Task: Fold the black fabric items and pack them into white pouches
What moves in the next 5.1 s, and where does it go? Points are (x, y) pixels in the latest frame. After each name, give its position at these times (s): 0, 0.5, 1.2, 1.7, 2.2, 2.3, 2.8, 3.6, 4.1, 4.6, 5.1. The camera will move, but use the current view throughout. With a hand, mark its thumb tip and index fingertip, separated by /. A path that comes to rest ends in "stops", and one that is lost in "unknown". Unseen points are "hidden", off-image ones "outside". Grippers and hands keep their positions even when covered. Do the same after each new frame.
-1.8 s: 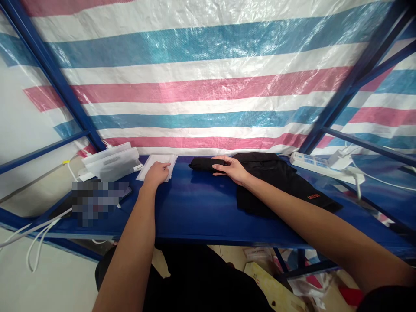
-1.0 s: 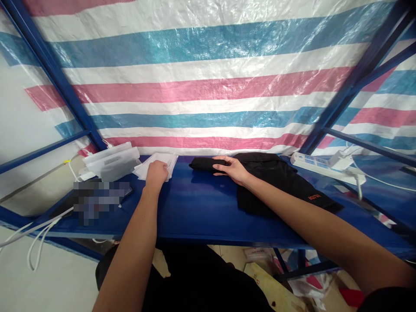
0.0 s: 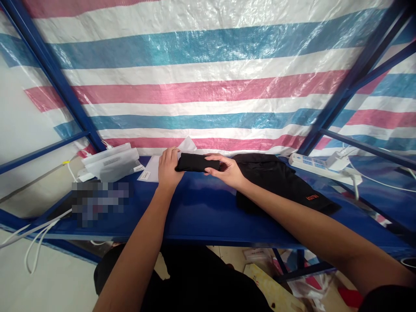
black fabric garment: (197, 163) (203, 160) (216, 156) (214, 163) hidden hidden hidden hidden hidden hidden hidden
white translucent pouch: (184, 149) (191, 151) (192, 157) (193, 158) (200, 158) (201, 157) (208, 151) (209, 151) (209, 153) (210, 151) (198, 162)
left hand: (182, 163)/(182, 151) (190, 169)/(194, 148) (190, 152)/(176, 141) (196, 158)/(193, 155) (204, 166)/(201, 162) (202, 164)/(199, 159) (210, 172)/(208, 178) (209, 168)/(206, 175) (214, 175)/(211, 181) (211, 174)/(209, 181) (203, 170)/(199, 178)
right hand: (207, 171)/(205, 160) (204, 171)/(198, 162) (209, 161)/(215, 152) (205, 171)/(216, 161) (206, 170)/(215, 160) (207, 167)/(216, 159) (212, 160)/(217, 158) (211, 159)/(209, 161) (207, 164)/(210, 163) (211, 160)/(209, 161) (208, 165)/(211, 168)

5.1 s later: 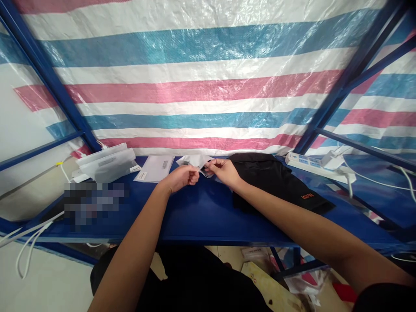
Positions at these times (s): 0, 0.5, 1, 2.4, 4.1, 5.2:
white translucent pouch: (195, 162) (193, 167) (194, 165) (198, 165) (100, 152) (102, 155)
left hand: (200, 171)/(196, 178) (177, 163)/(170, 167) (204, 169)/(207, 164) (185, 158)/(185, 158) (176, 166)/(174, 157) (166, 168)/(166, 165)
right hand: (205, 165)/(209, 168) (211, 169)/(210, 164) (209, 167)/(209, 167) (217, 154)/(218, 152) (119, 135)/(124, 130) (226, 176)/(224, 170)

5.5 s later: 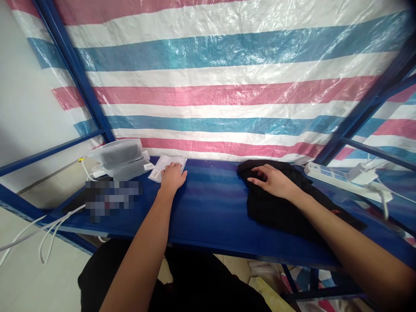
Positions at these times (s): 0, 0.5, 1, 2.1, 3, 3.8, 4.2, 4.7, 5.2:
black fabric garment: (287, 196) (287, 196) (270, 195) (205, 193) (192, 201) (205, 196) (207, 177) (207, 178) (211, 178)
left hand: (185, 171)/(181, 166) (181, 171)/(182, 165) (192, 165)/(191, 163) (252, 229)/(251, 222) (179, 200)/(178, 201) (204, 225)/(216, 218) (200, 158)/(197, 156) (206, 180)/(208, 171) (210, 183)/(210, 169)
right hand: (249, 178)/(250, 172) (245, 180)/(241, 168) (242, 163)/(235, 161) (230, 168)/(231, 162) (192, 162)/(192, 162) (215, 183)/(203, 179) (214, 173)/(211, 172) (207, 169)/(208, 171) (215, 192)/(205, 168)

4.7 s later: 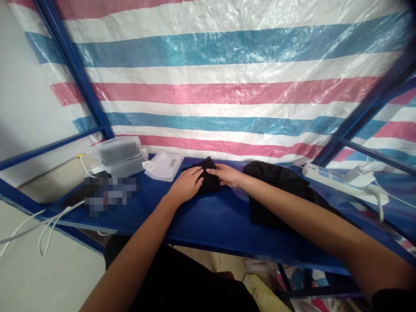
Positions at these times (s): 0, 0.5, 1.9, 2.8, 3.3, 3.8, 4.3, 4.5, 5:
left hand: (203, 178)/(205, 169) (207, 182)/(208, 167) (207, 191)/(212, 187) (198, 177)/(200, 178) (201, 190)/(203, 183) (198, 185)/(201, 179) (198, 175)/(195, 180) (197, 176)/(198, 175) (203, 187)/(205, 177)
right hand: (204, 168)/(206, 169) (211, 191)/(202, 166) (218, 192)/(209, 188) (216, 181)/(215, 180) (216, 189)/(210, 185) (216, 183)/(211, 180) (214, 176)/(215, 178) (214, 175)/(210, 175) (212, 185)/(208, 178)

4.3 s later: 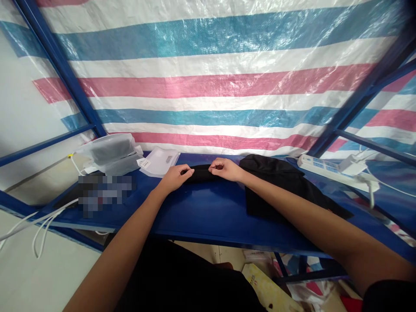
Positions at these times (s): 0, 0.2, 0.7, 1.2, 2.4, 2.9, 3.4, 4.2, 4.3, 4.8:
black fabric garment: (202, 173) (202, 173) (203, 173) (204, 177) (208, 171) (209, 168) (205, 167) (208, 162) stops
left hand: (194, 171)/(191, 176) (192, 171)/(194, 171) (200, 182)/(201, 173) (201, 178)/(199, 177) (206, 178)/(204, 169) (209, 177)/(207, 166) (206, 176)/(205, 160) (172, 163)/(169, 161) (170, 163)/(168, 161) (165, 164)/(168, 159)
right hand: (210, 171)/(211, 173) (210, 170)/(206, 170) (209, 180)/(204, 173) (210, 179)/(205, 175) (208, 177)/(203, 165) (210, 170)/(207, 164) (209, 168)/(206, 161) stops

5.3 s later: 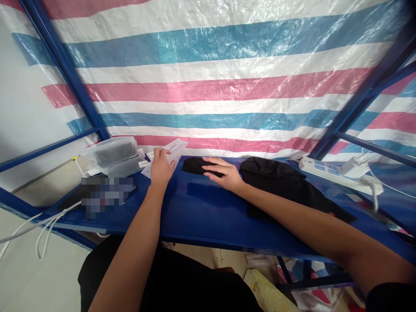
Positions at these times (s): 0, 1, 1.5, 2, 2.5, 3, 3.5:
black fabric garment: (200, 166) (207, 162) (217, 161) (213, 166) (212, 159) (214, 166) hidden
white translucent pouch: (169, 153) (198, 165) (208, 162) stops
left hand: (173, 161)/(172, 153) (203, 179)/(202, 152) (206, 171)/(210, 165) (203, 167)/(211, 157) (203, 164)/(209, 154) (205, 164)/(212, 154) (204, 164)/(210, 159)
right hand: (207, 175)/(202, 169) (211, 169)/(204, 163) (218, 164)/(211, 157) (212, 169)/(205, 160) (211, 166)/(208, 155) (209, 166)/(203, 163) (207, 169)/(205, 175)

